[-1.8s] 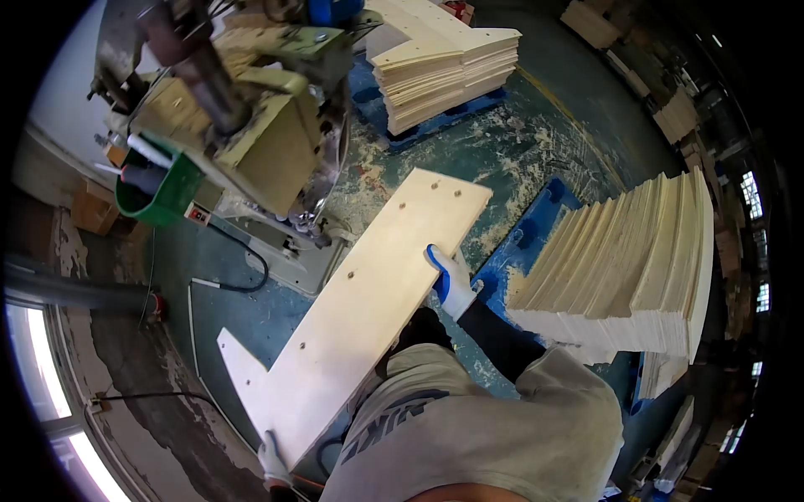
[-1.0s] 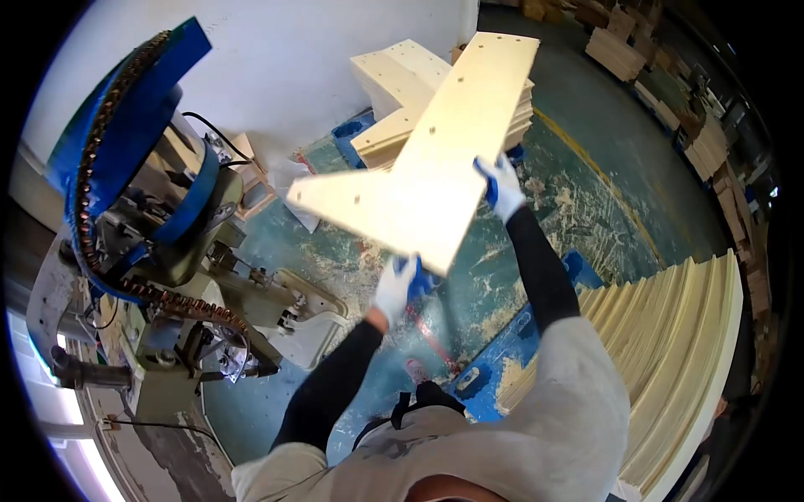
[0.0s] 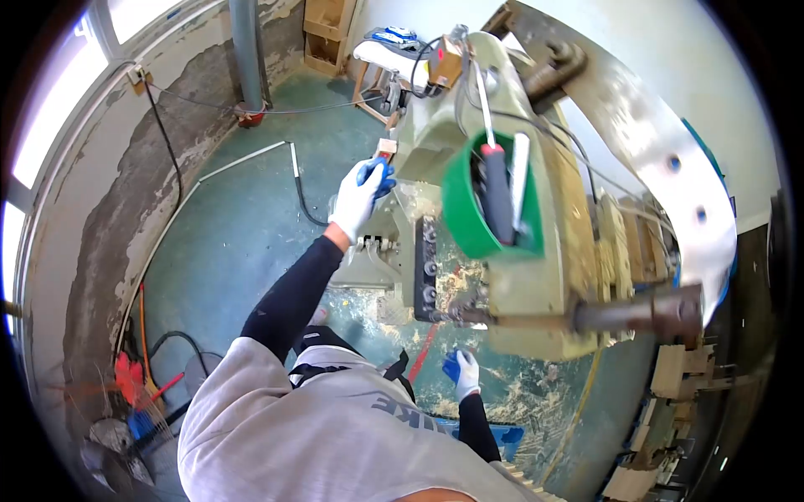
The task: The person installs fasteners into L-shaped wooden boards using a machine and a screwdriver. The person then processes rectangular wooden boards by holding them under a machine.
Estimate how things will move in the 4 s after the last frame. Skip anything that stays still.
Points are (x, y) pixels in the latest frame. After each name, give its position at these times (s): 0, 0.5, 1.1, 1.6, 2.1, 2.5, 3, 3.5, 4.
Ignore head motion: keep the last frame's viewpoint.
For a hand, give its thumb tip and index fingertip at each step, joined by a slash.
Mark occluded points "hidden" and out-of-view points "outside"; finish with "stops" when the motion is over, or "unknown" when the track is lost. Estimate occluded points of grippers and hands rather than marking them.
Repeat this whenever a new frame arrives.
left hand: (379, 166)/(386, 163) (424, 58)/(427, 66) (397, 74)/(402, 76) (340, 259)/(340, 261) (404, 393)/(401, 391) (425, 478)/(424, 474) outside outside outside
right hand: (458, 353)/(456, 349) (431, 383)/(428, 381) (397, 344)/(396, 342) (388, 398)/(389, 394) unknown

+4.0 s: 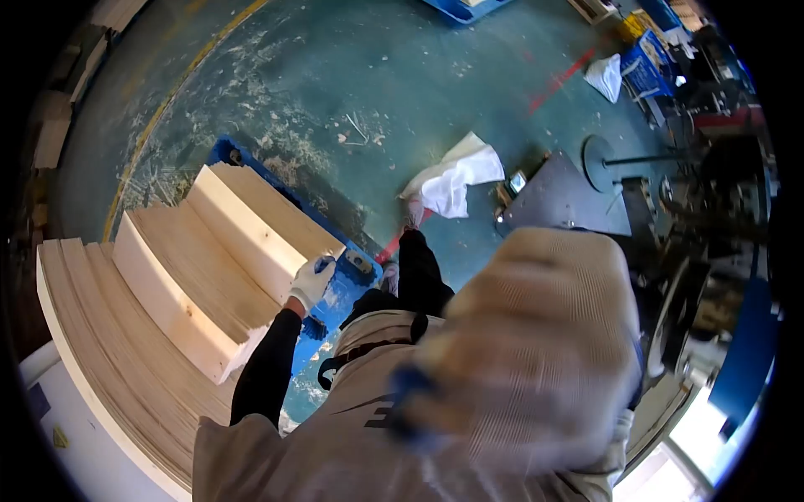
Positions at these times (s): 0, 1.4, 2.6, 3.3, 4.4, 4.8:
left hand: (332, 266)/(332, 265) (345, 110)/(341, 108) outside (576, 30)/(575, 36) (638, 62)/(632, 61) (625, 53)/(616, 51)
right hand: (431, 411)/(444, 366) (446, 75)/(449, 79) outside unknown

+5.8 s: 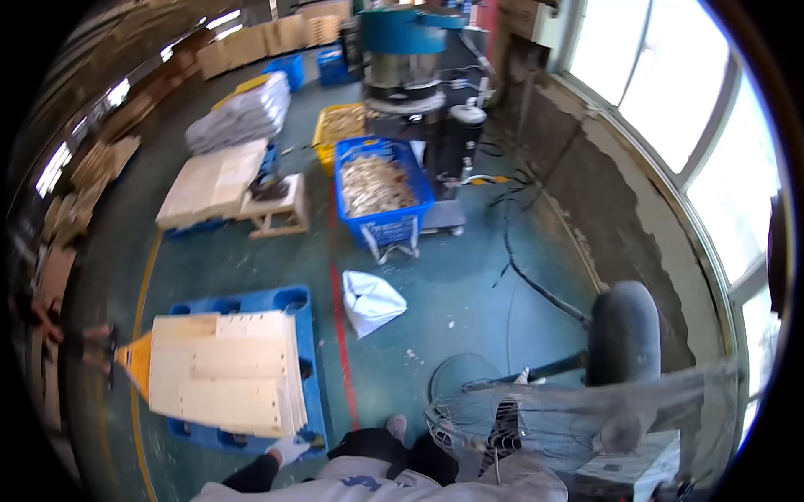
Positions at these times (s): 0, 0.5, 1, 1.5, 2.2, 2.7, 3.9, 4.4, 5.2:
pedestal fan with wire cage: (590, 374) (578, 274) (612, 249) (590, 258) (610, 269) (617, 259) (608, 310) (614, 295) (618, 276)
left hand: (308, 446)/(306, 449) (334, 388)/(334, 389) (561, 189)/(566, 183) (595, 206)/(600, 207) (630, 220)/(629, 227) (637, 229)/(628, 225) (632, 222)/(632, 234) (639, 221)/(644, 233) (434, 354)/(433, 351)
right hand: (520, 359)/(535, 360) (532, 315)/(545, 316) (525, 368)/(526, 373) (446, 438)/(443, 443) (439, 365)/(438, 367) (471, 308)/(470, 311) (555, 305)/(563, 328) (576, 282)/(573, 309) (394, 420)/(395, 422)

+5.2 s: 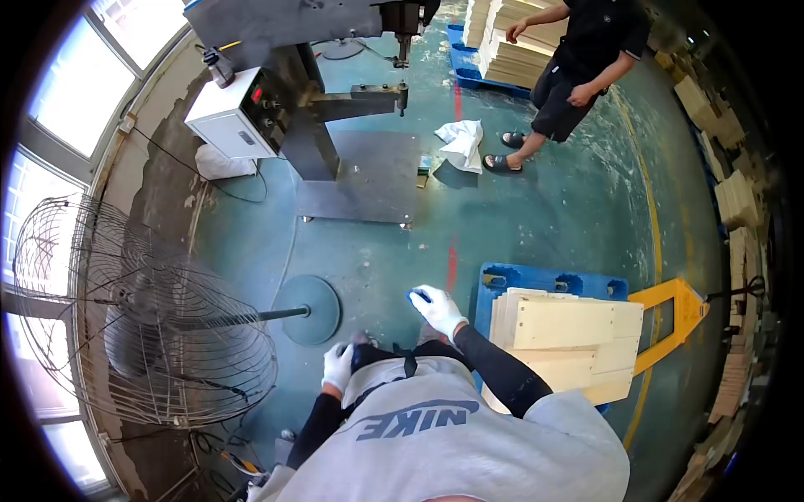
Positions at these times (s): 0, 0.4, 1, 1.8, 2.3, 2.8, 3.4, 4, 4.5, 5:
bundle of rectangular plywood boards: (530, 12) (530, 12) (530, 12) (530, 12) (530, 12) (530, 12) (530, 12) (533, 13) (539, 21) (544, 28)
left hand: (351, 346)/(351, 348) (393, 251)/(392, 259) (481, 132)/(478, 137) (489, 62)/(487, 67) (495, 73)/(492, 76) (532, 59)/(529, 62) outside/(511, 4) (510, 0)/(503, 4) outside/(502, 0) (523, 6)/(517, 10)
right hand: (412, 298)/(412, 295) (483, 158)/(482, 146) (545, 21)/(542, 17) (511, 2)/outside (555, 29)/(555, 31) (571, 42)/(571, 46) (562, 20)/(559, 22) (555, 16)/(548, 27) stops

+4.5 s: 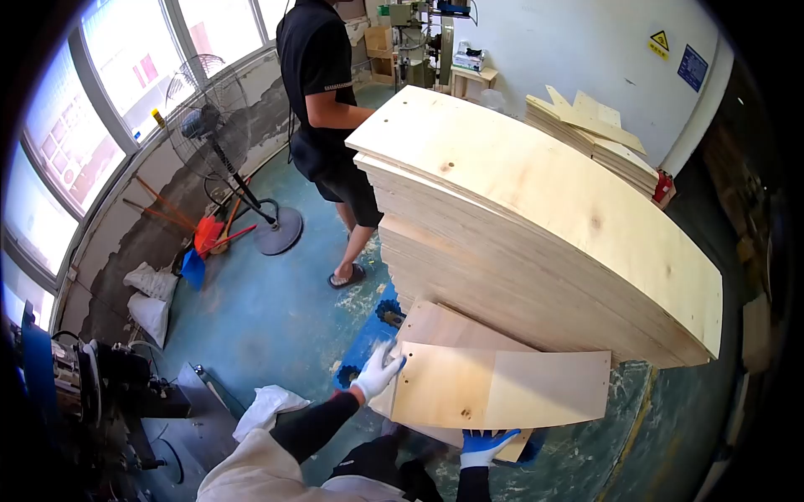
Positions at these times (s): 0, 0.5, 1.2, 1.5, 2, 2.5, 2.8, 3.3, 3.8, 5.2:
bundle of rectangular plywood boards: (496, 387) (493, 408) (513, 461) outside outside outside outside (173, 477) (163, 484) (156, 459)
left hand: (402, 359)/(392, 344) (413, 403)/(413, 387) outside/(435, 483) outside outside outside outside (144, 456)/(149, 461) (140, 466)/(144, 471) (143, 470)/(143, 463)
right hand: (520, 430)/(504, 413) (500, 441)/(487, 422) (531, 493)/(524, 478) outside outside outside outside (181, 476)/(175, 475) (167, 484)/(165, 482) (173, 496)/(180, 497)

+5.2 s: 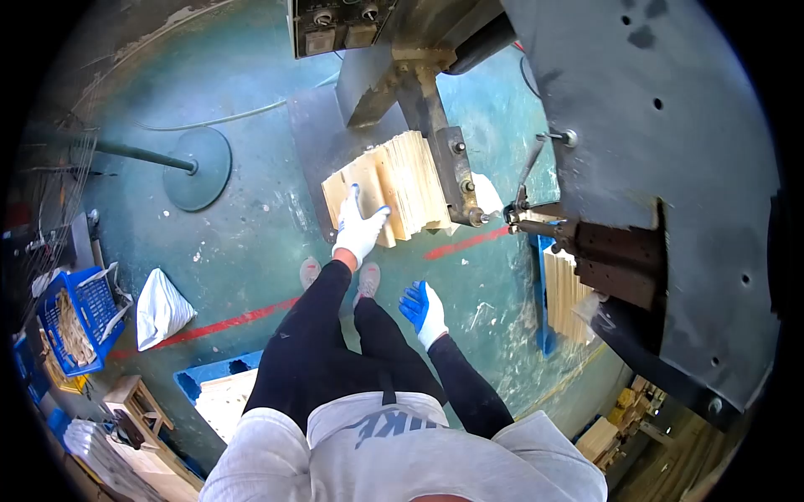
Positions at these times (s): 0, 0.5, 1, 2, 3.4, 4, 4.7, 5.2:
rectangular plywood board with holes: (354, 198) (371, 328) (551, 320) (548, 253) (556, 276) (549, 272) (566, 276) (554, 272)
left hand: (385, 211)/(354, 188) (387, 353)/(376, 345) (491, 372)/(483, 358) (468, 268)/(455, 255) (461, 268)/(441, 257) (450, 251)/(435, 251) (525, 256)/(509, 247) (490, 242)/(474, 231)
right hand: (426, 285)/(414, 284) (489, 331)/(479, 328) (570, 318)/(559, 307) (563, 271)/(557, 263) (570, 315)/(562, 308) (565, 307)/(565, 300) (564, 304)/(562, 304) (572, 308)/(568, 303)

